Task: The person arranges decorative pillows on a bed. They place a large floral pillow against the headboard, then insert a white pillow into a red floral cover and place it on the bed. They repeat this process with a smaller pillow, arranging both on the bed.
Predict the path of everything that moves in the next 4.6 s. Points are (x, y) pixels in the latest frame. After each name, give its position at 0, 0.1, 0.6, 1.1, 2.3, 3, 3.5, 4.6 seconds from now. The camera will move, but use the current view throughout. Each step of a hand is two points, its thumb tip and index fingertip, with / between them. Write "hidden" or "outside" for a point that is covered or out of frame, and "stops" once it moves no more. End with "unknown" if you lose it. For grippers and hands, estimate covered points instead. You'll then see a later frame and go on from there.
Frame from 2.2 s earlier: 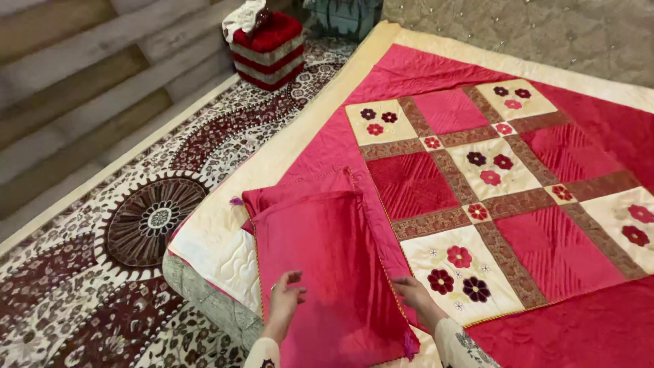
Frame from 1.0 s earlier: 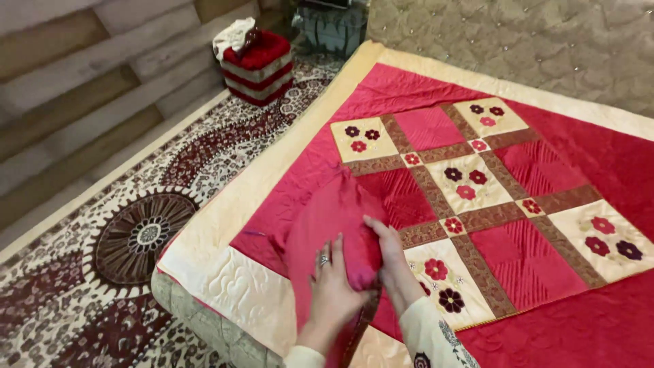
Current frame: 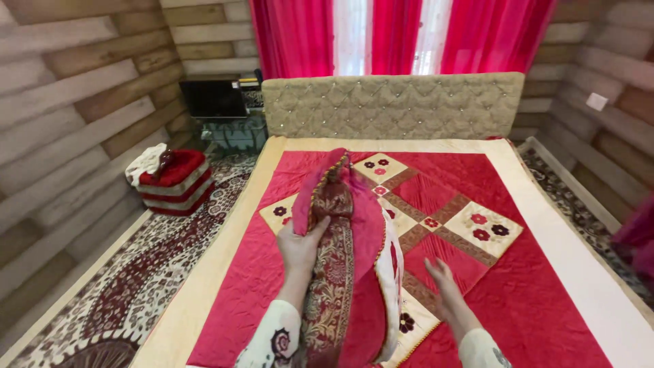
large red floral pillow: (345, 261) (346, 256) (281, 234) (319, 262) outside outside outside (602, 135)
left hand: (326, 222)/(316, 221) (326, 208)/(314, 206) (147, 165)/(166, 168) (211, 190)/(211, 202) (652, 254)/(632, 238) outside outside (556, 111)/(549, 107)
right hand: (425, 260)/(437, 257) (435, 272)/(450, 277) (409, 215)/(399, 227) (471, 218)/(458, 216) outside outside outside outside

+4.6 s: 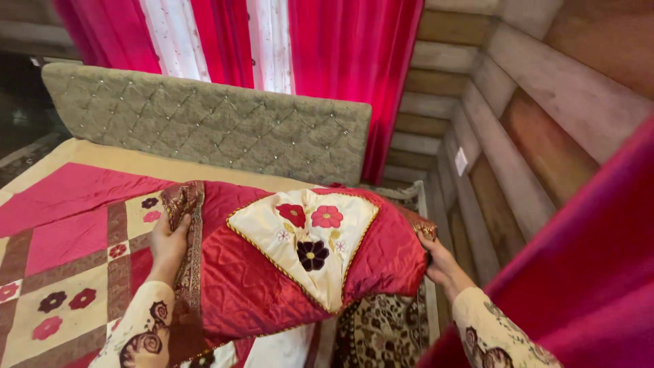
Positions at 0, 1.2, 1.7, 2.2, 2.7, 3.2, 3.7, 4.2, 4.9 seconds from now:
large red floral pillow: (296, 261) (271, 178) (269, 188) (280, 212) (275, 207) (281, 194) (281, 204) (285, 189) (286, 175)
left hand: (187, 216)/(181, 206) (204, 153)/(199, 149) (215, 154)/(210, 150) (242, 188)/(233, 184) (246, 200)/(236, 216) (243, 186)/(235, 195) (277, 214)/(281, 225) (300, 193)/(292, 181) (250, 166)/(245, 159)
right hand: (416, 229)/(416, 227) (329, 152)/(334, 151) unknown

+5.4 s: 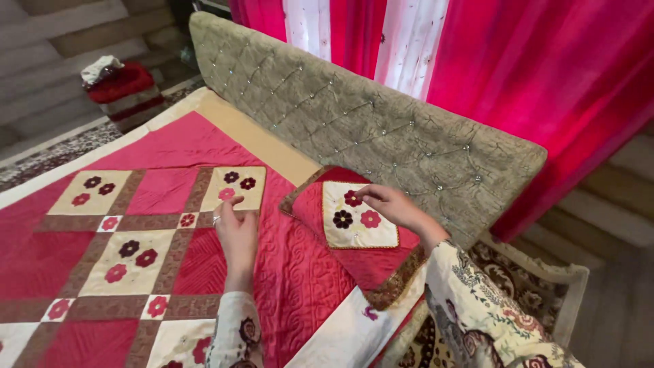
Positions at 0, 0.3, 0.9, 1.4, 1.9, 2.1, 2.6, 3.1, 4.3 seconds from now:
left hand: (251, 219)/(241, 203) (187, 265)/(178, 252) outside unknown
right hand: (363, 201)/(354, 197) (314, 211)/(303, 207) outside outside unknown

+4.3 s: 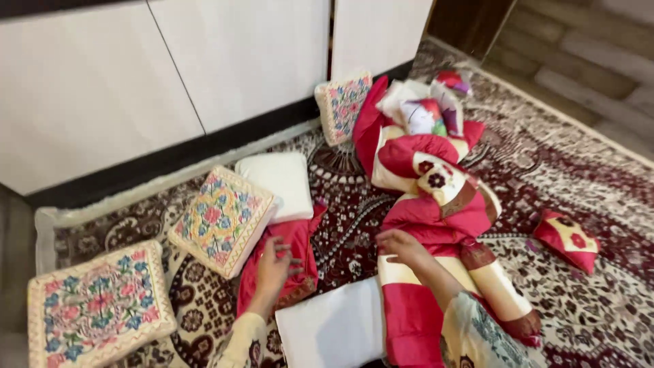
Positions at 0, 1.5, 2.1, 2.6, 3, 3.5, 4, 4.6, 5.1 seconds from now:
plain white pillow: (332, 327) (332, 330) (343, 309) (413, 237) (641, 265) outside hidden hidden hidden
red floral pillow cover: (289, 261) (284, 268) (304, 250) (310, 162) (394, 157) outside outside hidden hidden
left hand: (290, 253)/(284, 238) (299, 276)/(294, 275) (296, 230)/(291, 230) (288, 131)/(266, 132) (417, 56)/(391, 47) outside outside unknown
right hand: (385, 243)/(379, 236) (338, 314)/(344, 294) (368, 306)/(376, 293) (416, 247)/(431, 240) (608, 265)/(640, 264) outside unknown

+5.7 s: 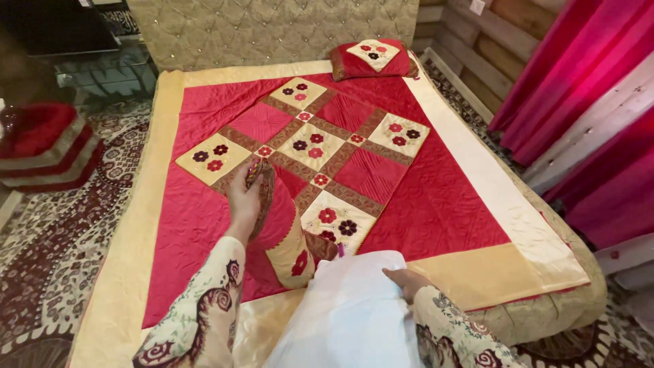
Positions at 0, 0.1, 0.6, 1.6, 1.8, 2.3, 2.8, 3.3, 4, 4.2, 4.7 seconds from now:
plain white pillow: (347, 317) (343, 318) (353, 274) (353, 274) (353, 274) (353, 274) (353, 274) (353, 274) (353, 274) (353, 274) (347, 284)
red floral pillow cover: (278, 233) (272, 243) (291, 231) (367, 205) (352, 219) (314, 211) (342, 234) (345, 216) (327, 237) (333, 237) (327, 243)
left hand: (259, 176)/(255, 163) (253, 186)/(250, 175) (277, 164)/(270, 156) (336, 184)/(336, 177) (332, 155)/(336, 164) (296, 152)/(298, 160) (353, 198)/(343, 181) (330, 170)/(336, 167) (311, 182)/(305, 186) (306, 179)/(304, 196) (300, 185)/(299, 196)
right hand: (382, 270)/(392, 280) (382, 281)/(397, 287) (336, 247)/(351, 229) (402, 135)/(402, 151) (382, 170)/(385, 169) (332, 208)/(324, 199) (336, 179)/(330, 175) (355, 185)/(348, 162) (393, 249)/(396, 248) (396, 285)/(404, 288) (388, 315)/(408, 310)

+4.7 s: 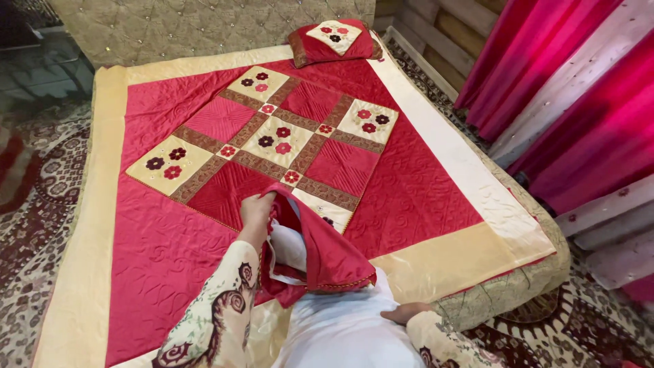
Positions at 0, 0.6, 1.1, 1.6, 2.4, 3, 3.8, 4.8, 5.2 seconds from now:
plain white pillow: (345, 329) (352, 337) (359, 341) (372, 258) (392, 214) (440, 221) (439, 293) (382, 214) (343, 171)
red floral pillow cover: (312, 250) (311, 246) (309, 245) (291, 195) (277, 233) (278, 188) (342, 198) (344, 123) (299, 30)
left hand: (276, 191)/(275, 203) (274, 191)/(272, 201) (274, 190)/(273, 193) (292, 199)/(286, 197) (318, 196)/(300, 194) (355, 136)/(358, 127) (369, 238)/(368, 215) (345, 166)/(319, 155) (291, 94)/(253, 76)
right hand: (381, 312)/(399, 303) (373, 352)/(349, 318) (362, 320)/(354, 302) (376, 217)/(368, 204) (390, 210)/(423, 188) (335, 204)/(348, 173) (346, 217)/(344, 204) (385, 167)/(391, 133) (384, 95)/(386, 88)

